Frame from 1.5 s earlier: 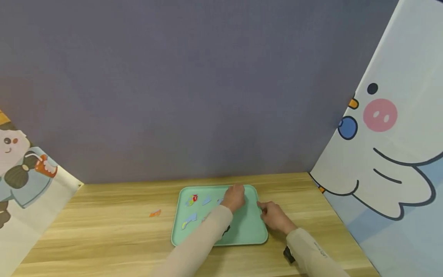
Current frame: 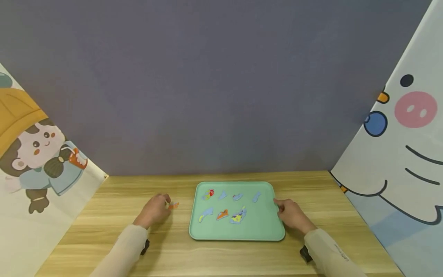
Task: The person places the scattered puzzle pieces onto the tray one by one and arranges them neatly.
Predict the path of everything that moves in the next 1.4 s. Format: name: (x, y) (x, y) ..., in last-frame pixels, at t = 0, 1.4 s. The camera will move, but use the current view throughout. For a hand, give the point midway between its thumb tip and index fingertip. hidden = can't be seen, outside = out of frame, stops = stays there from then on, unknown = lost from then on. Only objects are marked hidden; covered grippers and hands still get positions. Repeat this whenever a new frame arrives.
orange puzzle piece: (173, 205) (244, 214)
left hand: (170, 209) (241, 218)

